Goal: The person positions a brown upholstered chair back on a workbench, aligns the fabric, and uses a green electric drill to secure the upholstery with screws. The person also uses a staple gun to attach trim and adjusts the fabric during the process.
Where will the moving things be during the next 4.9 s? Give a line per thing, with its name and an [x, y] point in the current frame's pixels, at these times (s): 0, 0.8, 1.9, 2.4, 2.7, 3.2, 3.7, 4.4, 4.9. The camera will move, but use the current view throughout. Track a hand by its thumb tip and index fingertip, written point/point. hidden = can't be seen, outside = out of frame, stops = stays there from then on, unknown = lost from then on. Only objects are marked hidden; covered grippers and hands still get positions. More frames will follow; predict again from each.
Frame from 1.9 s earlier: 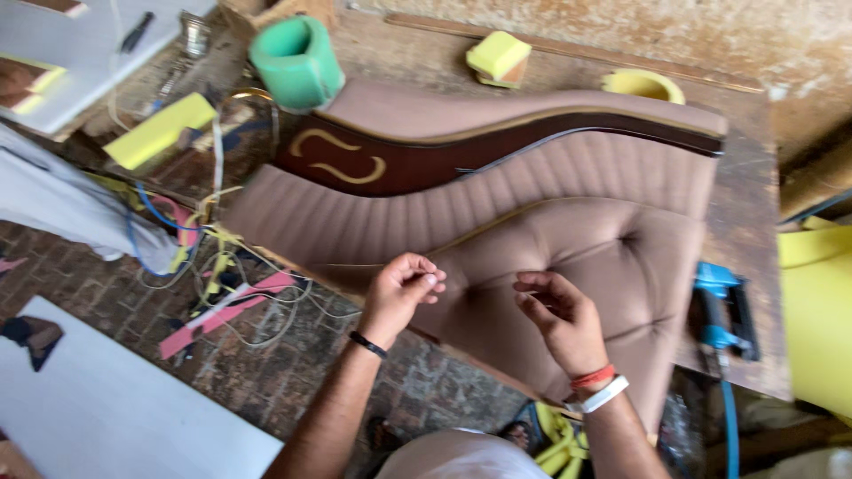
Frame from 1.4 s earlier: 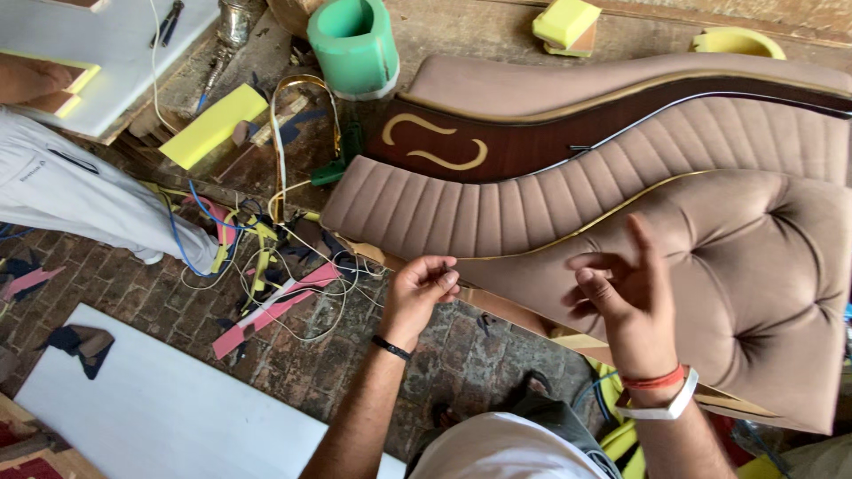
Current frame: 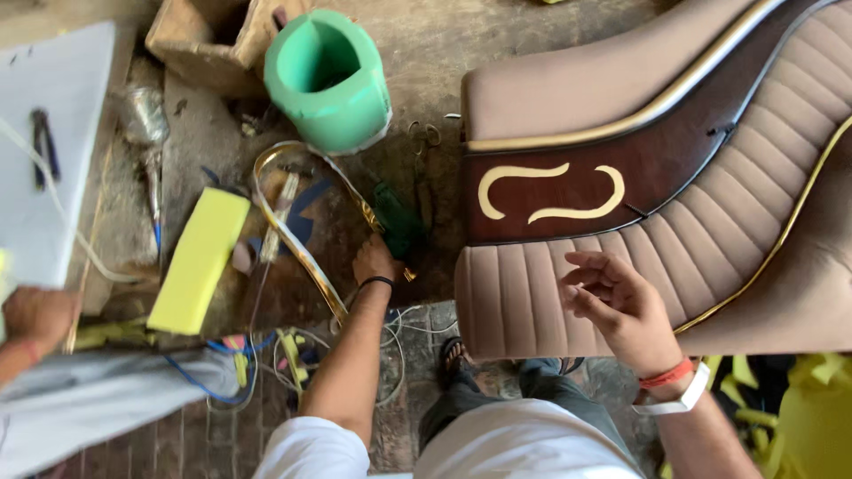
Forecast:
green electric drill: [397, 224] [696, 350] outside outside outside outside outside outside outside
left hand: [404, 264]/[377, 235] [679, 447]/[661, 373] [831, 303]/[842, 306] outside outside outside outside outside outside
right hand: [573, 291]/[568, 258] [632, 411]/[625, 359] outside outside outside outside outside outside outside

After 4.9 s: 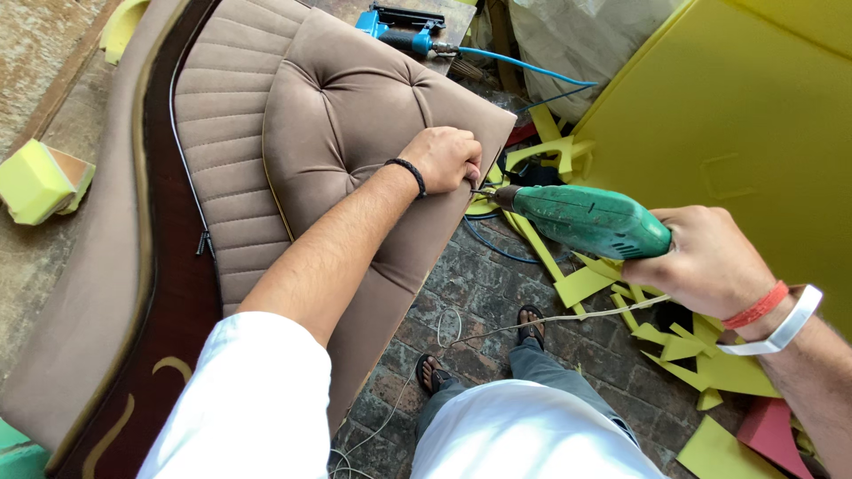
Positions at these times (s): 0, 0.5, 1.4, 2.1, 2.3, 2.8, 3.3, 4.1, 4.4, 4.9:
green electric drill: [592, 222] [597, 229] [688, 196] [630, 119] [614, 104] [481, 81] outside [246, 94] [233, 94] [233, 94]
brown upholstered chair back: [246, 220] [246, 220] [253, 238] [206, 224] [188, 215] [194, 201] [179, 210] [175, 189] [168, 191] [174, 177]
small dark screw: [475, 190] [471, 188] [546, 122] [469, 43] [446, 33] [318, 48] outside [161, 32] [149, 38] [149, 38]
left hand: [478, 173]/[468, 171] [469, 183]/[469, 179] [432, 226]/[396, 174] [361, 178]/[332, 135] [352, 159]/[318, 111] [322, 246]/[227, 192] [305, 249]/[216, 200] [314, 251]/[224, 205] [303, 255]/[219, 214] [290, 270]/[219, 234]
right hand: [622, 269]/[627, 250] [628, 285]/[616, 259] [706, 248]/[661, 208] [648, 169]/[601, 150] [636, 160]/[589, 136] [522, 133]/[482, 119] [490, 54]/[446, 37] [286, 153]/[280, 80] [314, 67]/[307, 32] [348, 48]/[345, 39]

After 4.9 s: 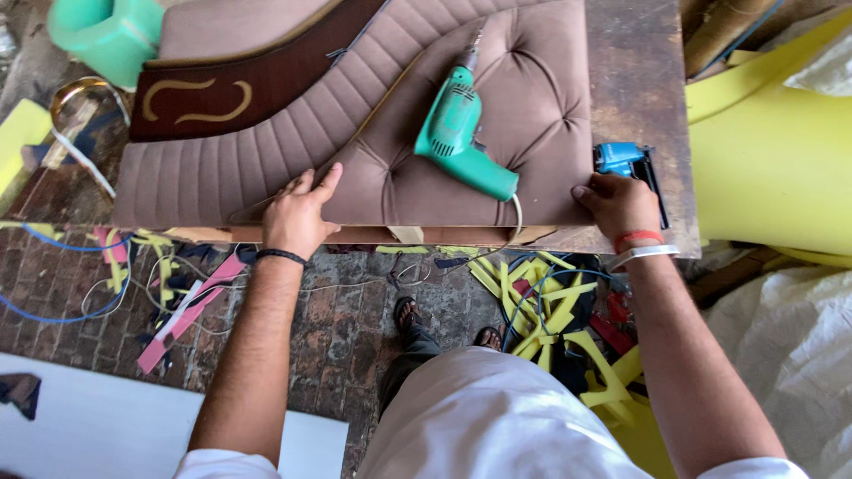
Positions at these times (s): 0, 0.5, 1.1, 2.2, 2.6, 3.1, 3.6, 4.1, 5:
green electric drill: [454, 125] [454, 125] [454, 125] [449, 337] [540, 438] [507, 439] [505, 390] [524, 384] [525, 373]
small dark screw: [482, 25] [482, 25] [482, 25] [547, 168] [548, 250] [531, 266] [534, 279] [535, 288] [532, 286]
left hand: [336, 229]/[338, 163] [335, 229]/[337, 166] [366, 202]/[366, 162] [516, 164]/[524, 182] [506, 238]/[523, 228] [530, 254]/[533, 247] [534, 272]/[553, 258] [531, 268]/[523, 278] [533, 277]/[546, 277]
right hand: [578, 191]/[591, 181] [576, 191]/[589, 178] [479, 189]/[522, 142] [434, 383]/[480, 354] outside/[528, 449] outside/[510, 469] [486, 443]/[526, 444] [505, 457]/[549, 457] [508, 445]/[558, 436]

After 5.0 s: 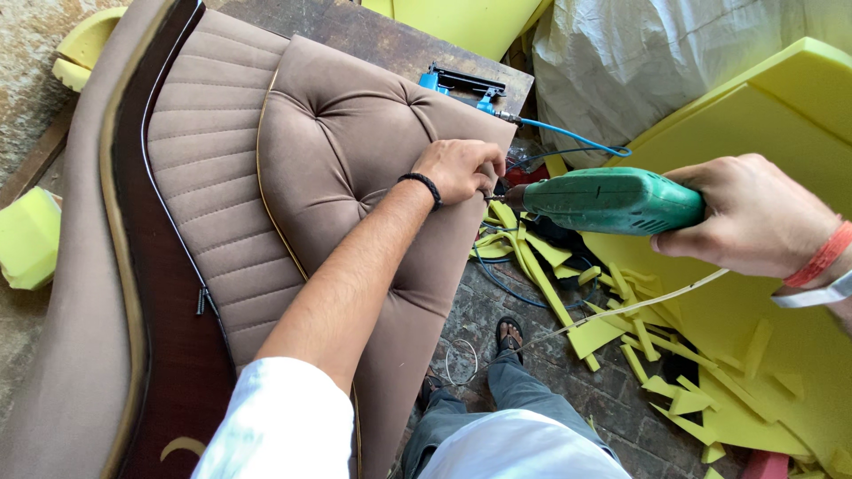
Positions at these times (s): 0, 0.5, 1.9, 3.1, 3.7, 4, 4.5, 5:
green electric drill: [610, 201] [601, 177] [562, 176] [621, 184] [476, 209] [462, 212] [417, 243] [449, 326]
brown upholstered chair back: [246, 246] [246, 246] [246, 246] [246, 246] [257, 286] [240, 292] [257, 283] [257, 283]
left hand: [491, 184]/[496, 173] [488, 180]/[491, 180] [489, 180]/[494, 175] [438, 187]/[445, 180] [358, 360]/[286, 333] [357, 354]/[286, 326] [192, 259]/[173, 256] [269, 275]/[269, 261]
right hand: [655, 247]/[652, 206] [664, 217]/[685, 197] [639, 191]/[632, 180] [640, 240]/[613, 208] [517, 247]/[480, 227] [507, 250]/[467, 227] [463, 288]/[429, 262] [484, 381]/[455, 328]

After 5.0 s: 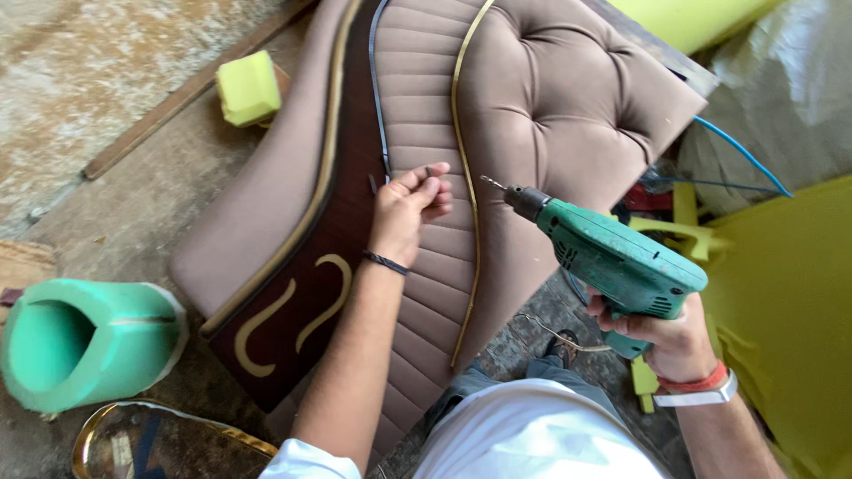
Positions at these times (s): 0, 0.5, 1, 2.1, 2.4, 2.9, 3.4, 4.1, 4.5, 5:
green electric drill: [618, 259] [712, 317] [730, 358] [712, 391] [706, 397] [694, 380] [703, 325] [705, 306] [723, 313] [703, 297]
small dark screw: [442, 176] [548, 213] [579, 262] [601, 252] [594, 255] [591, 260] [595, 260] [602, 262] stops
left hand: [435, 181]/[438, 170] [538, 205]/[545, 210] [573, 258]/[584, 264] [591, 249]/[592, 239] [581, 248]/[578, 241] [588, 244]/[599, 243] [595, 246]/[607, 251] [598, 247]/[609, 249] [600, 251]/[613, 253] [608, 248]/[621, 250]
right hand: [621, 328]/[605, 273] [719, 387]/[699, 332] [751, 420]/[730, 373] [710, 468]/[711, 438] [698, 471]/[702, 449] [688, 449]/[702, 432] [736, 405]/[768, 413] [755, 373]/[803, 380] [775, 392]/[791, 382] [783, 363]/[789, 343]

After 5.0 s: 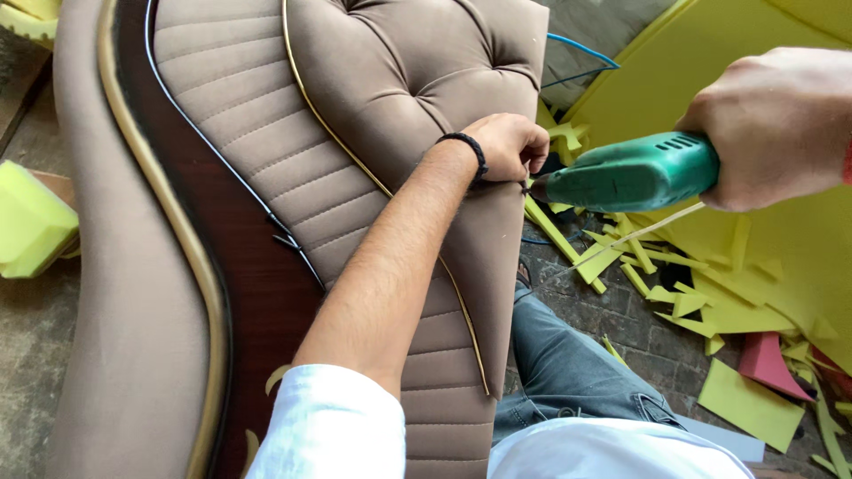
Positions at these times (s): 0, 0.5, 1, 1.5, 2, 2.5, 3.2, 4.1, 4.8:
green electric drill: [628, 173] [613, 165] [628, 133] [591, 84] [475, 41] outside outside outside outside
brown upholstered chair back: [313, 206] [313, 206] [313, 206] [320, 208] [277, 188] [281, 195] [258, 219] stops
small dark screw: hidden hidden hidden hidden hidden [204, 212] outside outside [207, 51]
left hand: [519, 173]/[531, 169] [515, 175]/[524, 165] [480, 118]/[484, 102] [437, 245]/[368, 207] [291, 235]/[268, 235] [214, 211]/[200, 207] outside [242, 16]/[220, 40] [206, 51]/[214, 62]
right hand: [722, 193]/[712, 173] [700, 167]/[675, 165] [700, 145]/[663, 121] [634, 121]/[601, 105] [527, 87]/[486, 71] [492, 18]/[456, 6] outside outside outside

